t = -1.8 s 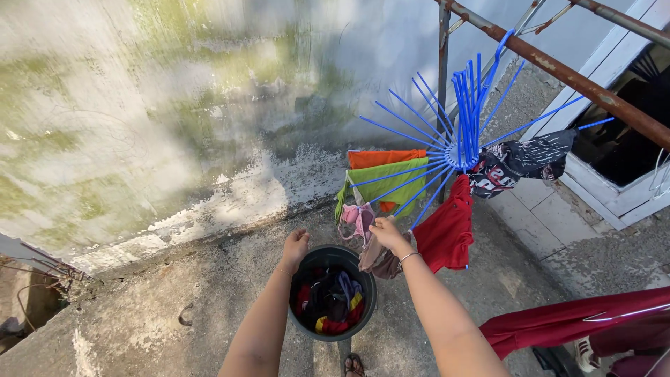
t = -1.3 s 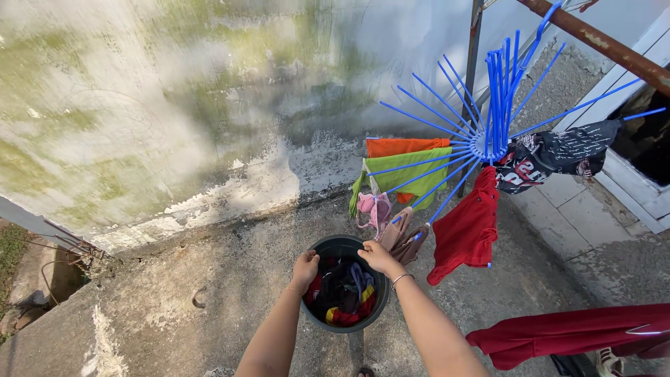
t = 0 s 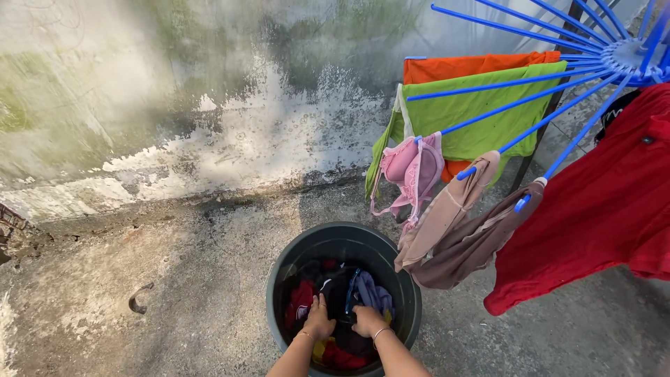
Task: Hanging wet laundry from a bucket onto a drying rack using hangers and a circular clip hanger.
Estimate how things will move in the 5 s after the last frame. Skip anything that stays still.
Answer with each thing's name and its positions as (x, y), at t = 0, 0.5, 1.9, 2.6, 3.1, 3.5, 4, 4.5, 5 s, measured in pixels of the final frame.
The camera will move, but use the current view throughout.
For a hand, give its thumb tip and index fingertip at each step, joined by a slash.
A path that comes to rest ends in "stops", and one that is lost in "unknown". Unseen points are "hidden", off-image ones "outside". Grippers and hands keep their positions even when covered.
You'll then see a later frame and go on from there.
dark green underwear: hidden (356, 322) outside outside outside outside outside outside (634, 303)
blue circular spoke hanger: (635, 60) (635, 60) (635, 60) (665, 87) outside (658, 84) (628, 88) (649, 81) (629, 94)
left hand: (335, 321)/(319, 292) (339, 343)/(338, 296) outside outside unknown
right hand: (352, 327)/(354, 305) (353, 304)/(365, 311) unknown

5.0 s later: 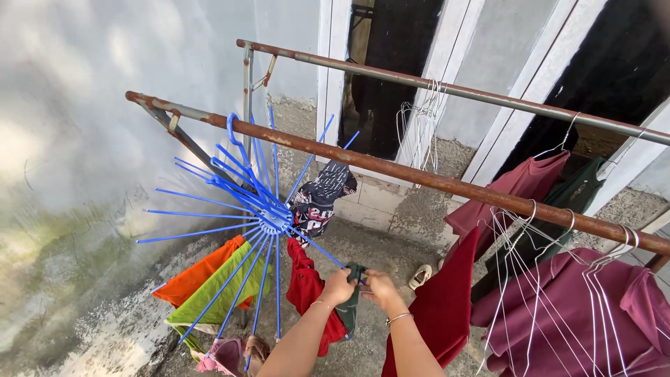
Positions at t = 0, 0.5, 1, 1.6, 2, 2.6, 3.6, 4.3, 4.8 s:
left hand: (358, 281)/(353, 274) (350, 299)/(341, 278) (292, 280)/(284, 265) outside outside outside outside outside outside
right hand: (368, 277)/(366, 270) (360, 279)/(358, 279) (324, 258)/(335, 246) (227, 289)/(227, 280) (217, 366)/(215, 364) outside outside outside outside

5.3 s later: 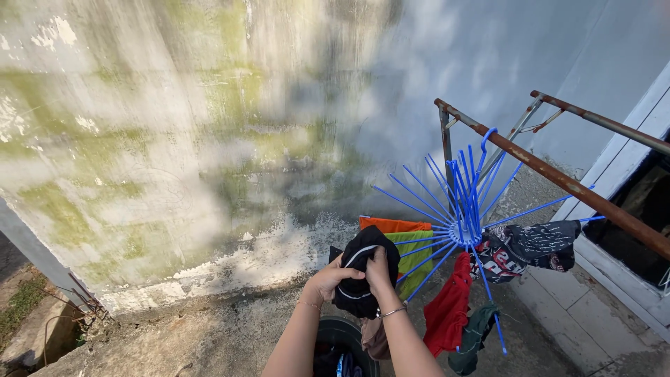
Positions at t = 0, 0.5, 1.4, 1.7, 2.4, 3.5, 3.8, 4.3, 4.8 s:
small black shorts: (364, 270) (376, 262) (348, 263) (355, 240) (363, 230) (365, 263) (368, 259) (400, 282) (394, 260)
left hand: (362, 274)/(365, 255) (357, 259)/(350, 234) (324, 232)/(326, 243) (332, 245)/(317, 247) (328, 253)/(330, 249) (374, 237)/(377, 247) (394, 260)/(381, 273) (392, 247)/(396, 266) (349, 228)/(360, 240)
right hand: (366, 251)/(367, 243) (373, 242)/(367, 241) (368, 252)/(357, 250) (377, 213)/(375, 216) (407, 209)/(404, 209) (374, 256)/(371, 248) (384, 253)/(373, 254) (383, 274)/(376, 278) (419, 240)/(417, 245)

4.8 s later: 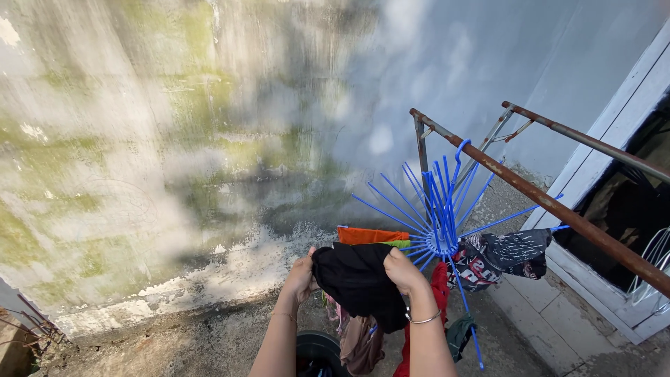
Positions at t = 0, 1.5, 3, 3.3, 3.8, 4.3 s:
small black shorts: (359, 281) (358, 241) (395, 239) (420, 240) (411, 240) (393, 246)
blue circular spoke hanger: (442, 242) (429, 232) (433, 226) (434, 219) (432, 223) (432, 231)
left hand: (311, 248)/(323, 261) (350, 204)/(351, 212) (413, 206)/(412, 199) (438, 200)/(433, 197) (428, 200)/(421, 207) (406, 198)/(399, 214)
right hand: (385, 257)/(384, 262) (442, 228)/(445, 229) (445, 192)/(443, 194) (435, 198)/(434, 196) (430, 198)/(432, 197) (498, 213)/(499, 214)

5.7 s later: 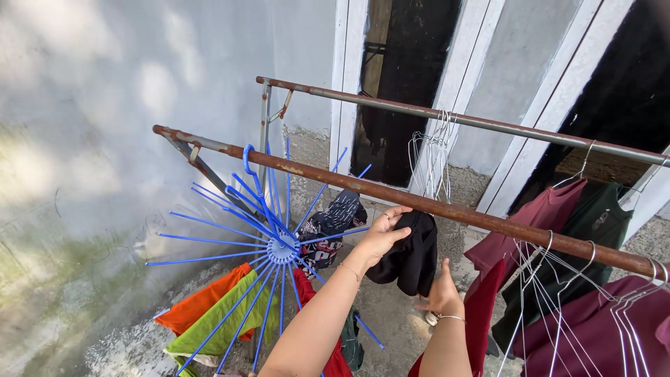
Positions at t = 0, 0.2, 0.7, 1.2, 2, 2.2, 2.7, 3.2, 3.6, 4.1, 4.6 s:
small black shorts: (408, 251) (411, 260) (418, 275) (443, 248) (378, 250) (360, 251) (349, 258) (354, 255) (363, 238) stops
left hand: (411, 231)/(414, 211) (410, 232)/(408, 221) (385, 254)/(392, 261) (417, 213)/(422, 206) (341, 227)/(336, 224) (321, 232)/(316, 230) (320, 256)/(311, 249) (296, 279)/(288, 271) (219, 356)/(206, 343) outside outside
right hand: (444, 257)/(425, 273) (435, 270)/(433, 278) (465, 238)/(473, 249) (491, 231)/(495, 234) (421, 216)/(425, 216) (401, 224)/(408, 226) (385, 244)/(417, 240) (399, 245)/(418, 250) (341, 274)/(340, 273) outside outside

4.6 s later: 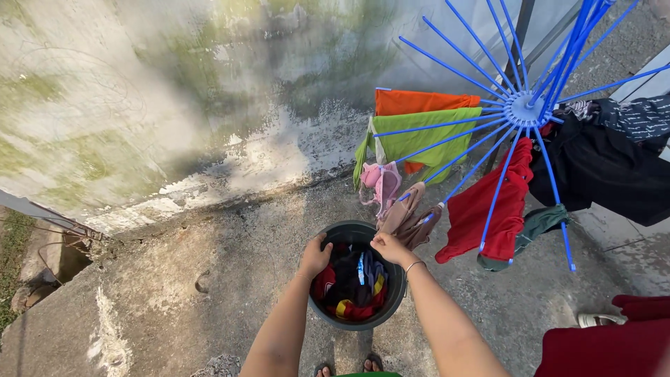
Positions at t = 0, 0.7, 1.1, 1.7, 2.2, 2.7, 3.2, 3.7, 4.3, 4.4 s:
long black trousers: hidden (343, 269) (346, 275) (381, 255) (483, 194) (430, 243) (380, 217) (398, 179) (488, 162) (488, 139)
left hand: (330, 239)/(324, 229) (336, 258)/(333, 243) (339, 271)/(332, 255) (348, 246)/(354, 267) (382, 214)/(390, 215) (387, 185)/(397, 185) (310, 146)/(346, 133) (365, 181)/(372, 236) (357, 36)/(397, 37) (386, 1)/(437, 0)
right hand: (370, 239)/(373, 238) (345, 262)/(342, 238) (341, 263)/(349, 259) (374, 235)/(387, 227) (638, 114)/(615, 144) (444, 224)/(451, 220) (418, 173)/(408, 164) outside outside/(663, 113) (627, 136)/(596, 125)

